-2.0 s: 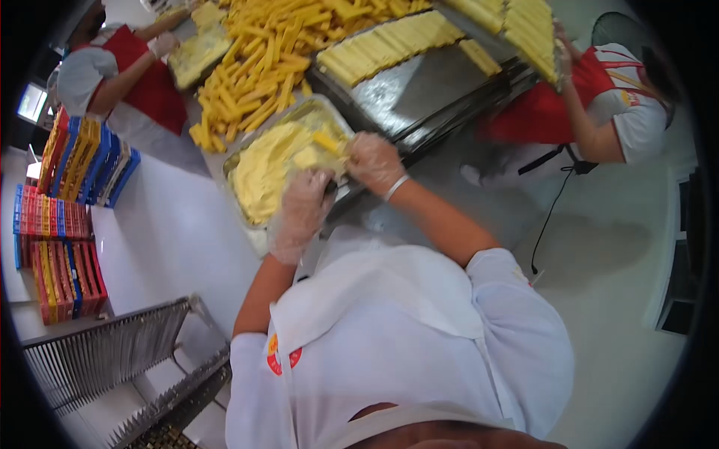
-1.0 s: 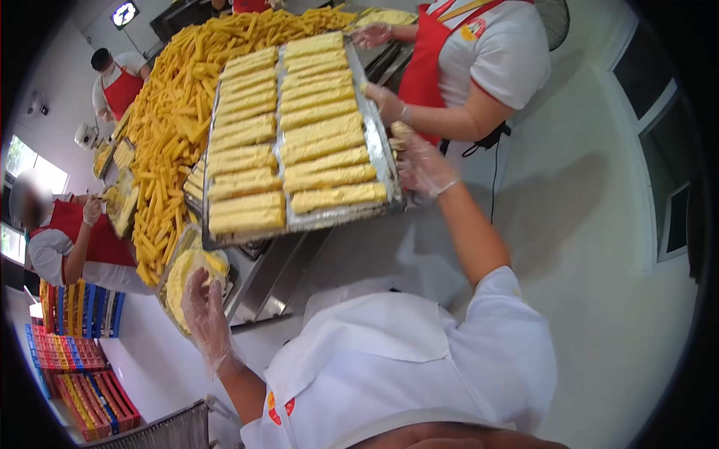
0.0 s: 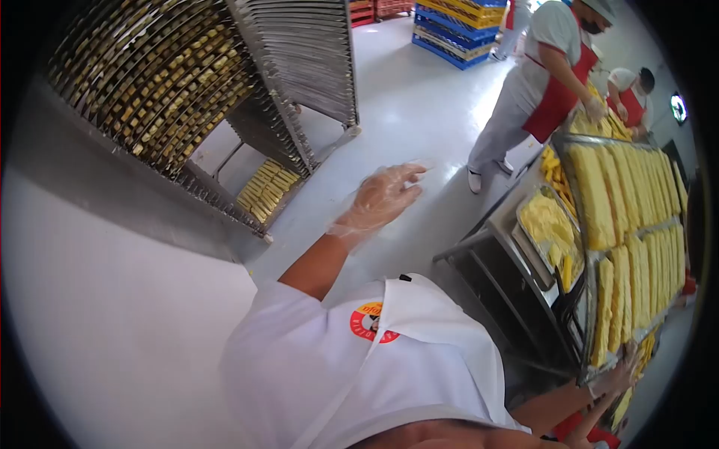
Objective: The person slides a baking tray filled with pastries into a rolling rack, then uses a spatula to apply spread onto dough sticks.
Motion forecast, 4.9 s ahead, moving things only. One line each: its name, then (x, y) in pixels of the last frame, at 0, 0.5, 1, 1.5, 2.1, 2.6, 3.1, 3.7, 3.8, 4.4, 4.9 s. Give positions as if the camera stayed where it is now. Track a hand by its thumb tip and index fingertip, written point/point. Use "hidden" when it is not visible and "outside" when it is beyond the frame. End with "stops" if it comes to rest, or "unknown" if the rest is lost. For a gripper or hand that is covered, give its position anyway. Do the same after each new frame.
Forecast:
baking tray filled with pastries: (624, 241) (432, 113) (281, 148) (279, 152) (274, 153) (273, 153) (284, 150) (301, 153) (302, 153) (312, 157) (328, 145)
left hand: (421, 190)/(424, 168) (275, 238)/(266, 225) (215, 281)/(209, 274) (223, 303)/(215, 297) (247, 321)/(234, 317) (256, 327)/(243, 322) (273, 335)/(259, 332) (313, 345)/(296, 343) (320, 348)/(303, 347) (332, 332)/(316, 329) (282, 246)/(276, 247)
right hand: (616, 332)/(616, 322) (489, 168)/(481, 157) (313, 185)/(311, 182) (316, 194)/(313, 187) (307, 186)/(305, 176) (306, 186)/(304, 176) (302, 188)/(302, 180) (294, 197)/(296, 187) (295, 203)/(291, 193) (307, 206)/(299, 195) (378, 118)/(374, 118)

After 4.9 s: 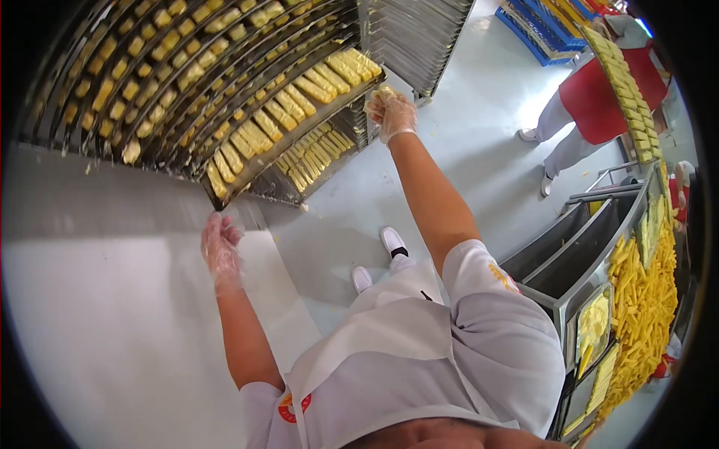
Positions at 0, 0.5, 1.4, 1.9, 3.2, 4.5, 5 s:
baking tray filled with pastries: (286, 116) (290, 107) (250, 137) hidden hidden hidden hidden
black-handled spatula: (557, 369) (557, 369) (557, 369) (557, 369) (557, 369) (595, 323) (611, 301)
yellow dough stick: (585, 359) (585, 359) (585, 359) (585, 359) (589, 358) (605, 386) (600, 358)
left hand: (215, 218)/(216, 214) (214, 205)/(216, 206) (316, 234)/(320, 237) (516, 304)/(516, 306) (600, 332)/(592, 335) (612, 357)/(613, 353) (630, 338)/(629, 334)
right hand: (381, 91)/(378, 89) (370, 76)/(368, 76) (513, 275)/(507, 274) (530, 396)/(529, 392) (584, 377)/(591, 371) (601, 406)/(607, 403) (601, 383)/(606, 374)

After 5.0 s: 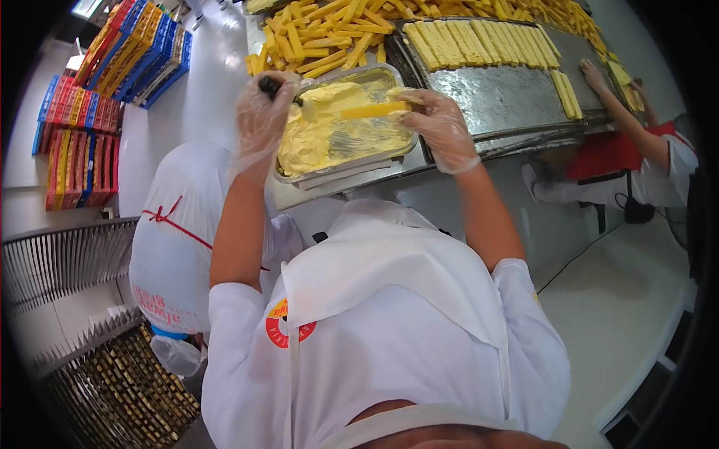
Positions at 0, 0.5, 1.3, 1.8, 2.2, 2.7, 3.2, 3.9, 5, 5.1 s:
black-handled spatula: (290, 97) (311, 130) (306, 124) (302, 113) (326, 96) (321, 102) (321, 110) (311, 108) (284, 131) (287, 132)
yellow dough stick: (373, 110) (351, 121) (353, 117) (356, 118) (353, 121) (355, 123) (354, 119) (353, 126) (561, 91) (562, 93)
left hand: (291, 82)/(290, 83) (322, 126)/(315, 122) (310, 119)/(301, 115) (304, 115)/(295, 110) (311, 84)/(304, 81) (309, 91)/(305, 89) (326, 110)/(321, 107) (299, 97)/(295, 96) (267, 116)/(261, 115) (272, 117)/(264, 115)
right hand: (402, 118)/(395, 100) (372, 119)/(367, 104) (371, 119)/(372, 102) (383, 119)/(382, 104) (382, 119)/(376, 94) (380, 119)/(374, 94) (371, 121)/(361, 93) (373, 123)/(363, 88) (571, 115)/(576, 115) (572, 114)/(575, 113)

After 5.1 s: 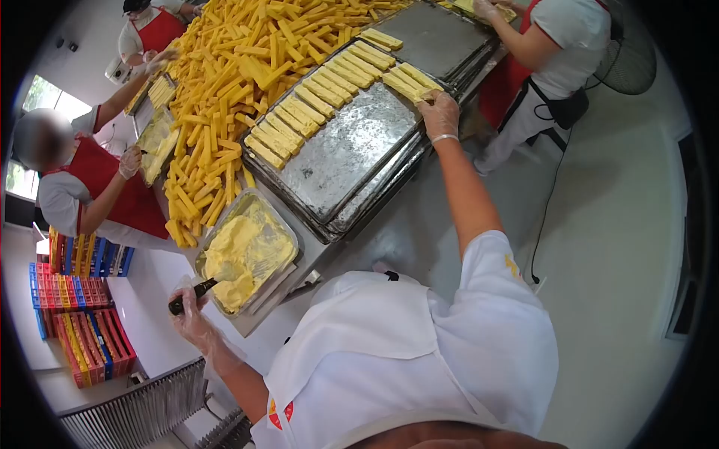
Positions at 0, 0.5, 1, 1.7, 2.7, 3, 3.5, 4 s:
black-handled spatula: (208, 285) (181, 311) (163, 350) (191, 309) (207, 268) (201, 255) (201, 262) (201, 261)
yellow dough stick: hidden hidden (184, 203) (205, 210) (242, 241) stops
left hand: (184, 290)/(181, 288) (164, 320)/(160, 321) (157, 356)/(152, 356) (196, 310)/(191, 303) (204, 264)/(201, 263) (185, 257)/(183, 256) stops
right hand: (419, 101)/(425, 96) (339, 87)/(336, 75) (191, 218)/(193, 202) (211, 193)/(209, 190) (250, 237)/(251, 221) (254, 228)/(239, 207) (252, 231)/(240, 219) (250, 232)/(224, 213)

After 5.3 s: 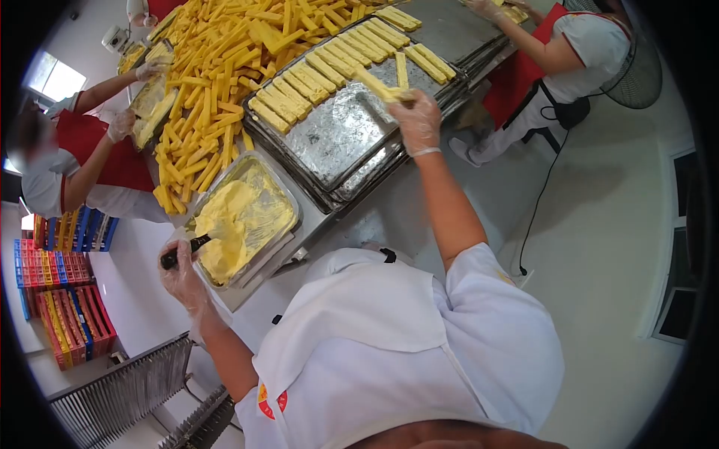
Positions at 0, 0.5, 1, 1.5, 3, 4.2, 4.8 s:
black-handled spatula: (199, 241) (213, 229) (211, 248) (184, 267) (202, 257) (192, 235) (193, 229)
yellow dough stick: (376, 86) (440, 87) (410, 70) stops
yellow dough stick: hidden hidden hidden hidden (222, 176) (245, 207) (240, 207)
left hand: (180, 243)/(175, 242) (197, 228)/(191, 229) (193, 249)/(185, 249) (167, 275)/(159, 275) (205, 262)/(201, 256) (179, 231)/(179, 229) (198, 231)/(193, 228)
right hand: (391, 104)/(398, 98) (449, 103)/(458, 101) (427, 84)/(433, 78) (397, 59)/(404, 51) (219, 163)/(220, 158) (249, 204)/(241, 180) (245, 207)/(242, 195)

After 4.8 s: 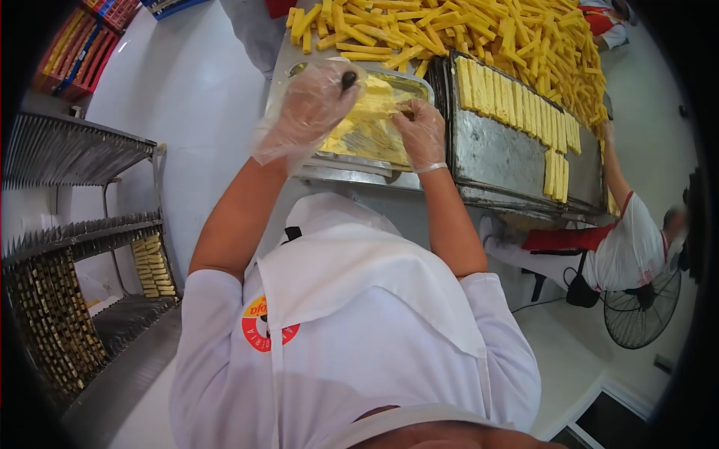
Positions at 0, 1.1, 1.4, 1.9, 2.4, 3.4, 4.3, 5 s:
black-handled spatula: (352, 82) (327, 99) (341, 102) (328, 93) (210, 103) (347, 112) (359, 90) (349, 97)
yellow dough stick: (376, 109) (492, 113) (548, 170) stops
yellow dough stick: hidden hidden hidden hidden hidden (398, 119) (383, 110) (377, 111)
left hand: (356, 88)/(351, 80) (321, 83)/(316, 79) (337, 84)/(330, 79) (316, 79)/(310, 69) (183, 100)/(175, 95) (358, 112)/(353, 112) (368, 92)/(363, 83) (352, 82)/(348, 79)
right hand: (397, 119)/(401, 108) (508, 148)/(514, 142) (552, 193)/(556, 194) (553, 185)/(559, 188) (400, 42)/(408, 37) (420, 120)/(423, 115) (407, 120)/(415, 98) (408, 122)/(404, 110)

